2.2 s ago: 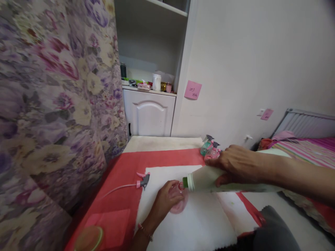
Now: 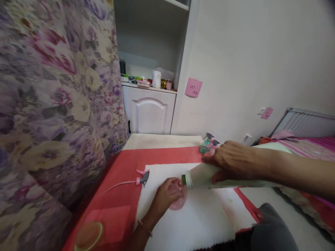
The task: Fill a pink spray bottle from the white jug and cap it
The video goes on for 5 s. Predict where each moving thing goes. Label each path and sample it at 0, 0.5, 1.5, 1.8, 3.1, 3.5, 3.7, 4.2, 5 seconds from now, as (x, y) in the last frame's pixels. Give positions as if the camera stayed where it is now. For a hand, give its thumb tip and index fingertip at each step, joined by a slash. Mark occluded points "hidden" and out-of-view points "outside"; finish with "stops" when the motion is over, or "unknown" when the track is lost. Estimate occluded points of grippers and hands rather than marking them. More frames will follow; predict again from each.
white jug with green spout: (228, 172) (229, 180) (198, 159) (196, 159) (200, 167) (206, 170) (208, 174) stops
grey and pink spray head with tube: (143, 178) (143, 178) (143, 178) (143, 178) (148, 161) (172, 103) (195, 89) (204, 96) (150, 184)
left hand: (181, 194)/(181, 182) (181, 194)/(181, 182) (174, 184)/(176, 178) (161, 177)/(163, 176) (151, 162)/(150, 162) (182, 110)/(174, 112) (208, 99)/(196, 99) (218, 109)/(206, 104) (147, 191)/(150, 184)
right hand: (214, 181)/(212, 166) (216, 181)/(216, 168) (208, 163)/(211, 153) (205, 165)/(204, 163) (209, 181)/(206, 178) (217, 186)/(211, 180) (220, 192)/(214, 185) (222, 195)/(216, 188) (219, 190)/(213, 181)

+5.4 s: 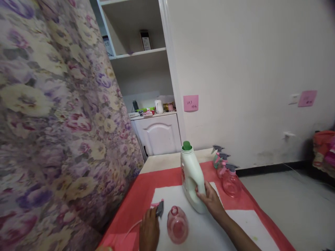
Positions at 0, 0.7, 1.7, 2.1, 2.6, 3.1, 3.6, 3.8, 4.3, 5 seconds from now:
clear pink bottle: (177, 224) (177, 224) (194, 239) (204, 248) (204, 248) (205, 248) (207, 249) (207, 249) (208, 250) outside
grey and pink spray head with tube: (159, 208) (159, 211) (157, 203) (139, 203) (177, 208) (192, 214) (198, 221) stops
left hand: (154, 218)/(158, 209) (155, 219)/(158, 209) (155, 210)/(157, 203) (148, 212)/(147, 202) (184, 218)/(181, 207) (199, 224)/(195, 213) (210, 236)/(204, 225) (209, 234)/(204, 224) (206, 237)/(203, 224) (205, 240)/(201, 222)
right hand: (197, 193)/(198, 188) (183, 237)/(188, 209) unknown

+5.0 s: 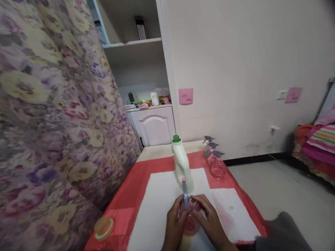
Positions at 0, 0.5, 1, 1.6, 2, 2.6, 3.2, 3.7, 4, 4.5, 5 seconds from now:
left hand: (189, 208)/(187, 196) (188, 211)/(187, 196) (188, 213)/(188, 198) (187, 219)/(187, 198) (188, 217)/(186, 197) (184, 206)/(185, 193) (187, 204)/(190, 194) (187, 206)/(190, 197) (187, 206)/(190, 195) (182, 204)/(184, 191) (187, 195)/(190, 192)
right hand: (194, 211)/(191, 199) (188, 207)/(184, 201) (187, 207)/(184, 202) (190, 210)/(187, 204) (188, 208)/(185, 205) (189, 212)/(186, 200) (191, 216)/(187, 202) (191, 213)/(188, 201) (189, 206)/(184, 194) (186, 205)/(182, 196) (189, 208)/(187, 199)

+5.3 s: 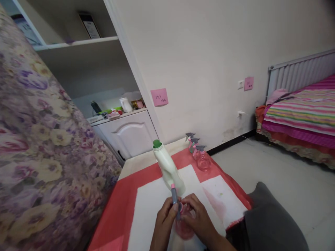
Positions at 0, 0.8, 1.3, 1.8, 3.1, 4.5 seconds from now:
clear pink bottle: (184, 225) (184, 225) (184, 226) (182, 225) (175, 225) (169, 231)
grey and pink spray head with tube: (176, 202) (175, 200) (175, 200) (174, 199) (165, 203) (160, 207)
left hand: (179, 205)/(182, 198) (177, 199)/(182, 199) (176, 199)/(178, 203) (176, 198)/(177, 204) (166, 202)/(169, 204) (165, 219)/(166, 207)
right hand: (183, 217)/(179, 206) (180, 213)/(176, 205) (181, 214)/(174, 208) (178, 209)/(177, 206) (176, 238)/(169, 204) (171, 245)/(162, 211)

